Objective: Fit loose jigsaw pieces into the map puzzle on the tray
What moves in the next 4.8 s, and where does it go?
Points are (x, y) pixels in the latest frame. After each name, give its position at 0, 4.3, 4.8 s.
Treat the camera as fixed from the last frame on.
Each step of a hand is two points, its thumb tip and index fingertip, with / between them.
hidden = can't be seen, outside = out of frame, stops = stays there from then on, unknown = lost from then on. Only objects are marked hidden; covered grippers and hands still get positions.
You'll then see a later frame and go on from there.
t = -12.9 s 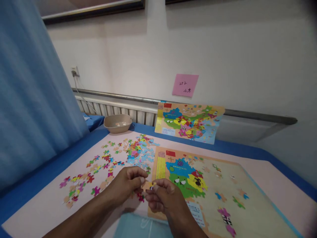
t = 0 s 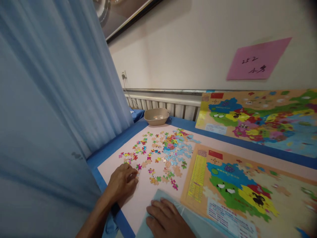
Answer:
peach jigsaw piece: hidden outside (245, 213)
left hand: (135, 177)/(138, 175) (154, 163)/(149, 157) unknown
right hand: (145, 227)/(149, 221) outside (249, 211)/(245, 208)

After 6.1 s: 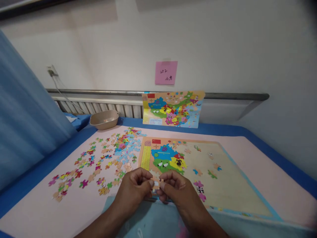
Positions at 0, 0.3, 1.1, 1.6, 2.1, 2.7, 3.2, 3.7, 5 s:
right hand: (159, 182)/(160, 179) (160, 182)/(161, 179) (161, 181)/(163, 178) (158, 182)/(161, 180) (155, 181)/(159, 184) (157, 191)/(155, 176) (159, 192)/(154, 183) (159, 192)/(154, 184) (160, 189)/(155, 183)

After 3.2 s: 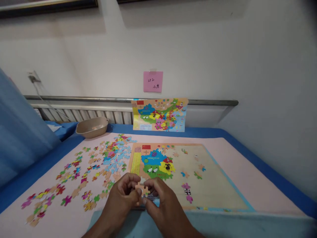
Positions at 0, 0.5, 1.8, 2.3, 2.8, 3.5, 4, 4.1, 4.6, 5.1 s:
left hand: (144, 188)/(138, 182) (146, 188)/(140, 182) (144, 190)/(140, 183) (142, 184)/(141, 182) (140, 185)/(138, 184) (139, 187)/(139, 188) (141, 191)/(142, 186) (142, 194)/(143, 184) stops
right hand: (147, 199)/(142, 190) (147, 199)/(142, 190) (148, 196)/(142, 190) (149, 195)/(144, 190) (151, 194)/(146, 187) (153, 192)/(147, 184) (152, 192)/(146, 186) (151, 192)/(146, 186) stops

